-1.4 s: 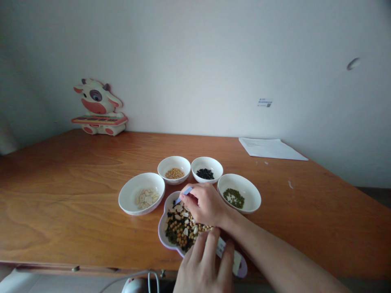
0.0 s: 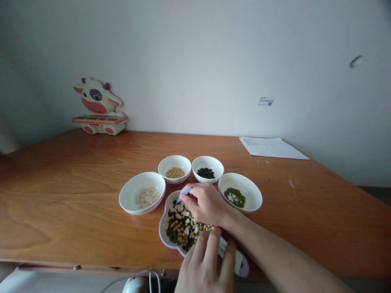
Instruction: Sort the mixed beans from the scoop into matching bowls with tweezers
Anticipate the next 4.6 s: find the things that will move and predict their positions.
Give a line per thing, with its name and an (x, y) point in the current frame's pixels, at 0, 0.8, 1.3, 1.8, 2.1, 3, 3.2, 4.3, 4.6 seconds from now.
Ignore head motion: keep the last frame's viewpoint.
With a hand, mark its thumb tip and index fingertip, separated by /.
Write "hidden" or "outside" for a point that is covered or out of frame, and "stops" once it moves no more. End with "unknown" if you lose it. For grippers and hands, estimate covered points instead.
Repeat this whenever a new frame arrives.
light purple tweezers: (185, 194) (193, 186) (217, 163) (186, 197) stops
right hand: (182, 195)/(182, 202) (192, 187)/(191, 194) (216, 163)/(217, 172) (183, 200)/(183, 203) (183, 198)/(181, 200) (180, 199)/(179, 201) (179, 199)/(178, 201) (180, 199)/(179, 202) (182, 199)/(181, 203)

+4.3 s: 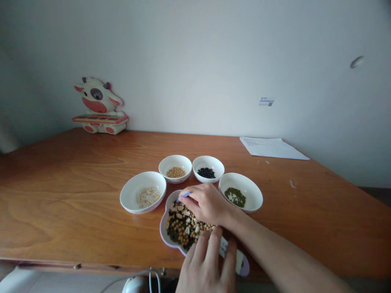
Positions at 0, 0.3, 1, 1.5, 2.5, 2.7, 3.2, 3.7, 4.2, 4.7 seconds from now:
right hand: (181, 198)/(180, 201) (183, 198)/(182, 202) (185, 197)/(185, 200) (180, 201)/(181, 203) (182, 199)/(182, 203) (182, 197)/(182, 202) (184, 201)/(185, 204) (183, 204)/(185, 209) (182, 205)/(182, 210) (179, 207)/(178, 208)

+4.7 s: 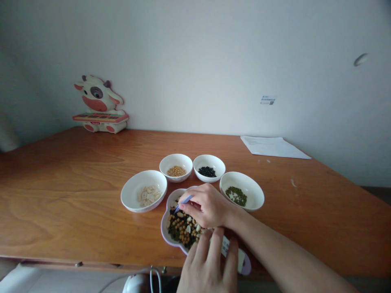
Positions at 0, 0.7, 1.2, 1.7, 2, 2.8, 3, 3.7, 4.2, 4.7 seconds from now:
light purple tweezers: (185, 202) (183, 203) (183, 202) (186, 201) (185, 202) (184, 203) (185, 201) (213, 164) (187, 196) (186, 202)
right hand: (180, 206)/(179, 207) (179, 207)/(176, 207) (179, 205)/(177, 207) (182, 207)/(182, 210) (180, 207)/(180, 211) (180, 207)/(179, 210) (182, 204)/(182, 209) (212, 163)/(212, 171) (185, 199)/(182, 202) (184, 205)/(189, 212)

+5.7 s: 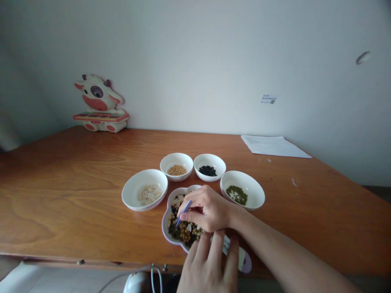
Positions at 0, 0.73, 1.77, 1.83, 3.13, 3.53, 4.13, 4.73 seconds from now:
light purple tweezers: (185, 211) (185, 210) (184, 212) (184, 212) (185, 210) (185, 211) (185, 209) (189, 202)
right hand: (179, 217)/(179, 221) (179, 215)/(181, 220) (179, 218)/(179, 221) (179, 217)/(180, 221) (180, 216)/(183, 220) (180, 217)/(183, 220) (180, 214)/(183, 219) (186, 205)/(189, 211)

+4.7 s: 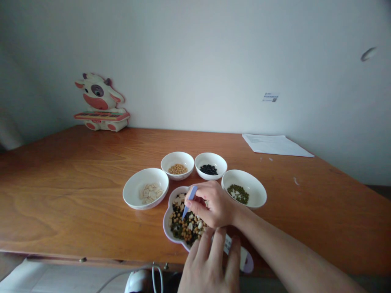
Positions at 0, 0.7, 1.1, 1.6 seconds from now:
light purple tweezers: (190, 200) (196, 192) (247, 172) (204, 188)
left hand: (236, 257)/(236, 237) (231, 256)/(238, 243) (226, 263)/(239, 246) (225, 267)/(237, 259)
right hand: (187, 204)/(190, 210) (194, 192)/(198, 201) (244, 173)/(255, 185) (202, 191)/(202, 197)

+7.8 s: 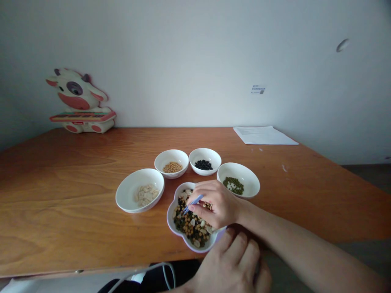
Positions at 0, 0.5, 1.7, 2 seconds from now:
left hand: (264, 266)/(260, 261) (272, 277)/(265, 272) (279, 285)/(260, 278) (277, 284)/(257, 274)

